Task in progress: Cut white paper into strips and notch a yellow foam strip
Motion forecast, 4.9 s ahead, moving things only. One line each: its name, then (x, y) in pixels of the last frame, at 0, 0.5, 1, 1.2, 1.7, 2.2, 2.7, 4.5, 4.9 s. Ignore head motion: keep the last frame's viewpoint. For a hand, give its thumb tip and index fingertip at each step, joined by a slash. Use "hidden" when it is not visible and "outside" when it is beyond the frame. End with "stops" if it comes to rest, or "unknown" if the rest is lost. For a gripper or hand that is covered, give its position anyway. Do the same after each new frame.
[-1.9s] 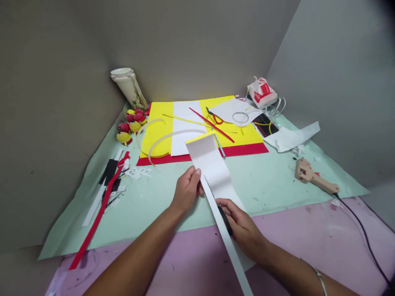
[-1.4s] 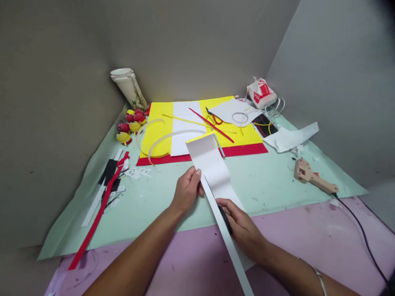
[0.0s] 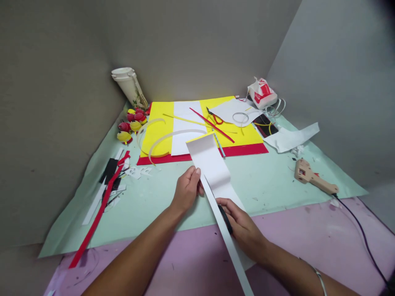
white paper sheet with yellow edge: (218, 186) (220, 187) (219, 187) (219, 186) (220, 186) (220, 187) (220, 187) (213, 168) (220, 186)
left hand: (201, 170)/(201, 183) (202, 170)/(201, 183) (202, 171)/(202, 183) (201, 171)/(202, 184) (203, 172)/(202, 184) (203, 171)/(202, 184) (204, 172)/(203, 185) (219, 188)/(210, 199) (199, 165)/(195, 180)

